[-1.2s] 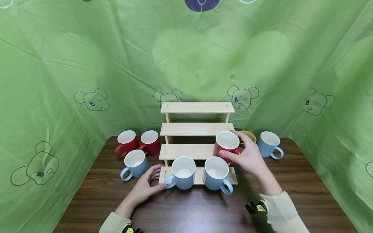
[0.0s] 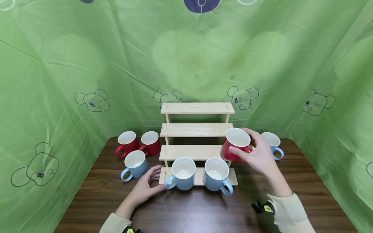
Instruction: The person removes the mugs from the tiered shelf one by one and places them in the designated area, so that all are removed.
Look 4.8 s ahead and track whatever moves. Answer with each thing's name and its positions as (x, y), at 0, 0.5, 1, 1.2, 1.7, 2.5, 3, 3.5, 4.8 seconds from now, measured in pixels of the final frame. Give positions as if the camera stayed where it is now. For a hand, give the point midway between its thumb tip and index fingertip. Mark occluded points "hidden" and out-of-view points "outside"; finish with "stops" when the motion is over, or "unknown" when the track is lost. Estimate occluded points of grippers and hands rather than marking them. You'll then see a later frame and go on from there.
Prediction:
red mug: (236, 144) (245, 145) (256, 147) (260, 150) (262, 160) (258, 166) (256, 168) stops
right hand: (236, 139) (245, 141) (257, 144) (260, 146) (264, 157) (259, 164) (257, 166) stops

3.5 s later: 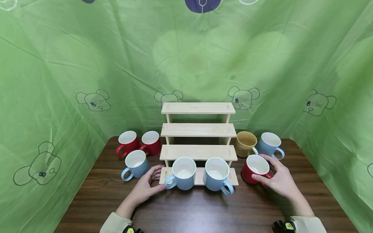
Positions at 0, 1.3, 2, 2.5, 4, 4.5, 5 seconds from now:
right hand: (256, 167) (256, 166) (256, 166) (256, 166) (234, 161) (221, 167) (217, 169)

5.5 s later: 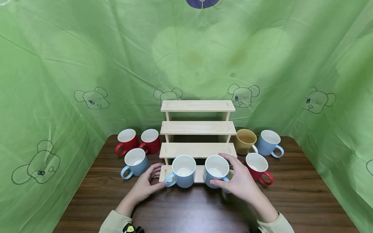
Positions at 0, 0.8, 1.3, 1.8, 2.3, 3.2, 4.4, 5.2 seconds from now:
light blue mug: (216, 172) (216, 172) (216, 171) (216, 172) (216, 171) (229, 165) (284, 150) (292, 155)
right hand: (214, 168) (214, 169) (214, 168) (214, 168) (214, 169) (228, 161) (288, 146) (297, 151)

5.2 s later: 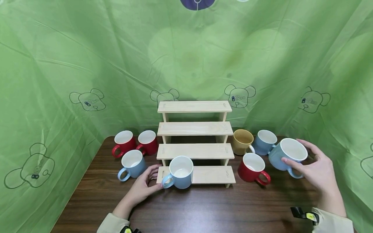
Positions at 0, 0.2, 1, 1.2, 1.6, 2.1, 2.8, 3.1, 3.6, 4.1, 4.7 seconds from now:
light blue mug: (288, 154) (287, 155) (281, 161) (281, 161) (279, 163) stops
right hand: (293, 150) (293, 152) (284, 158) (283, 158) (280, 160) (278, 160) (278, 160) (279, 157) (268, 151) (237, 170) (228, 176)

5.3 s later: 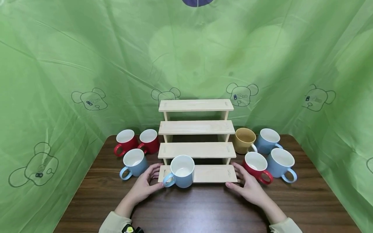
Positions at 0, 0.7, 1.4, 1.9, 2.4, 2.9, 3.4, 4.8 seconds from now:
light blue mug: (182, 171) (182, 171) (182, 171) (182, 171) (182, 171) (182, 171) (183, 171) (174, 163)
left hand: (162, 175) (162, 175) (162, 174) (162, 164) (174, 168) (181, 169) (182, 168) (175, 161)

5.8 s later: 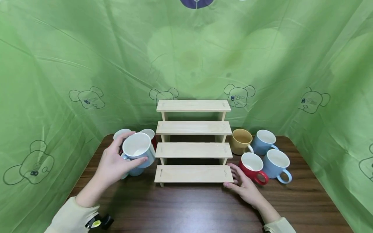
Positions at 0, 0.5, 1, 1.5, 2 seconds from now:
light blue mug: (139, 150) (110, 146) (96, 147) (95, 153) (101, 158)
left hand: (138, 147) (108, 143) (92, 144) (90, 150) (97, 156)

